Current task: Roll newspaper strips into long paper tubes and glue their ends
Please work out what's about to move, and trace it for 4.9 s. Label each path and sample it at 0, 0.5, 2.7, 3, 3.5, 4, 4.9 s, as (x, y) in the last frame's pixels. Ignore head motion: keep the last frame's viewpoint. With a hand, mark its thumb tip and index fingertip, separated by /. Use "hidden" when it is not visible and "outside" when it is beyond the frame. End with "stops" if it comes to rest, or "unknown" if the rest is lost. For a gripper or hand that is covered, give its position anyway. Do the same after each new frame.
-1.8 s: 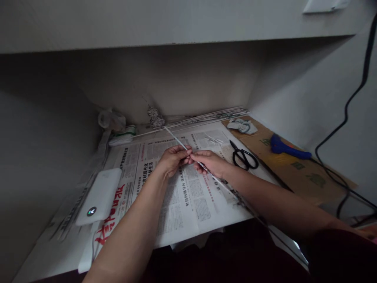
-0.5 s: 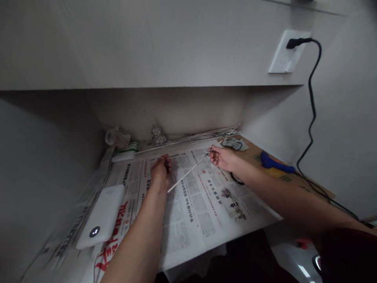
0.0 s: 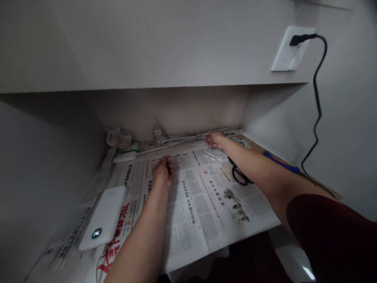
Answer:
left hand: (166, 157)/(169, 157) (172, 153)/(174, 156) (188, 228)/(186, 231) (98, 190)/(96, 185) (97, 192)/(90, 194) (97, 188)/(89, 188) (112, 160)/(110, 159)
right hand: (207, 132)/(203, 138) (196, 160)/(196, 161) stops

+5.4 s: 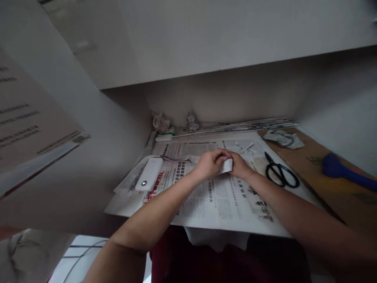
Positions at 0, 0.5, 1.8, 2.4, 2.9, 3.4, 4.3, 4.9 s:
newspaper strip with green print: (183, 160) (196, 153) (198, 142) (215, 187) (224, 212) (239, 216) (231, 211) (229, 211)
left hand: (227, 158)/(231, 159) (186, 159)/(186, 148) (177, 145)/(177, 143) (203, 233)/(204, 232) (215, 250)/(219, 250) unknown
right hand: (217, 165)/(213, 157) (230, 142)/(226, 149) (237, 141)/(232, 144) (234, 141)/(230, 146) (231, 146)/(230, 151) (225, 178)/(219, 179) (220, 183)/(217, 182) (235, 145)/(238, 157)

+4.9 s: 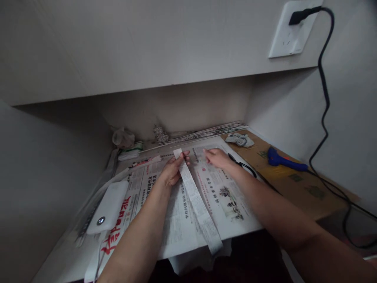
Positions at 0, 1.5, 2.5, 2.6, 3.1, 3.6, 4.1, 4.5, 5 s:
left hand: (183, 155)/(187, 154) (191, 161)/(191, 160) (191, 159)/(192, 159) (191, 159)/(192, 160) (191, 159)/(193, 161) (193, 160)/(194, 161) (191, 157)/(192, 160) (193, 158)/(193, 161) (195, 158)/(195, 161)
right hand: (202, 152)/(207, 163) (231, 143)/(237, 137) (232, 142)/(233, 138) (218, 143)/(219, 143) (192, 160)/(188, 156) (195, 160)/(189, 158) (193, 159)/(188, 157) (192, 159)/(188, 157) (193, 157)/(192, 157)

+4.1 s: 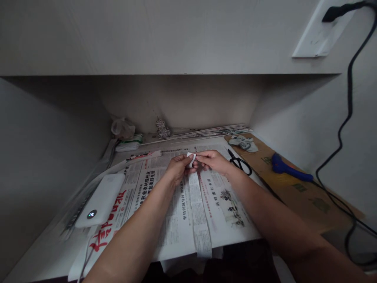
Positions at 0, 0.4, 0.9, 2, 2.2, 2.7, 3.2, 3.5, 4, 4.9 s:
left hand: (195, 156)/(196, 158) (197, 156)/(196, 160) (199, 157)/(199, 160) (202, 160)/(201, 161) (203, 161)/(203, 162) (204, 160)/(204, 163) (206, 166)/(203, 164) (206, 165)/(203, 165) stops
right hand: (197, 158)/(191, 155) (196, 157)/(191, 155) (197, 156)/(195, 155) (198, 156)/(195, 156) (199, 156)/(196, 157) (198, 156)/(198, 158) (197, 156)/(201, 158) (195, 157)/(201, 159) (197, 160)/(196, 164) (197, 158)/(199, 160)

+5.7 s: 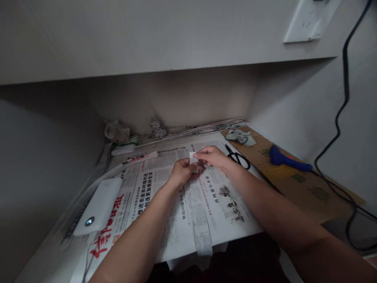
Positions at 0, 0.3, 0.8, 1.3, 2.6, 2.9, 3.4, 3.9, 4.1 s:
left hand: (202, 163)/(202, 163) (204, 167)/(202, 164) (202, 161)/(199, 163) (203, 162)/(202, 164) (206, 165)/(207, 167) (205, 164)/(208, 167) stops

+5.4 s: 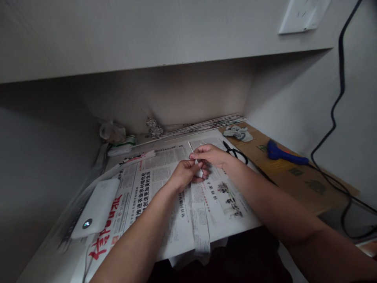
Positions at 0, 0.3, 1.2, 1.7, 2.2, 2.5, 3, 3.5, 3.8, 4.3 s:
newspaper strip with green print: (200, 212) (199, 211) (196, 207) (195, 205) (195, 202) (196, 199) (195, 196) (194, 193) (194, 191) (194, 187)
left hand: (205, 163)/(207, 168) (205, 163)/(207, 167) (209, 167)/(210, 173) (209, 168)/(211, 175) (208, 166)/(209, 172) (205, 162)/(206, 168) (205, 163)/(205, 168) (205, 163)/(206, 168) (206, 164)/(206, 170) (207, 164)/(207, 171)
right hand: (191, 156)/(193, 158) (191, 155)/(192, 159) (195, 144)/(197, 148) (199, 139)/(196, 143) (196, 144)/(193, 148) (193, 155)/(191, 159) (193, 153)/(196, 154) stops

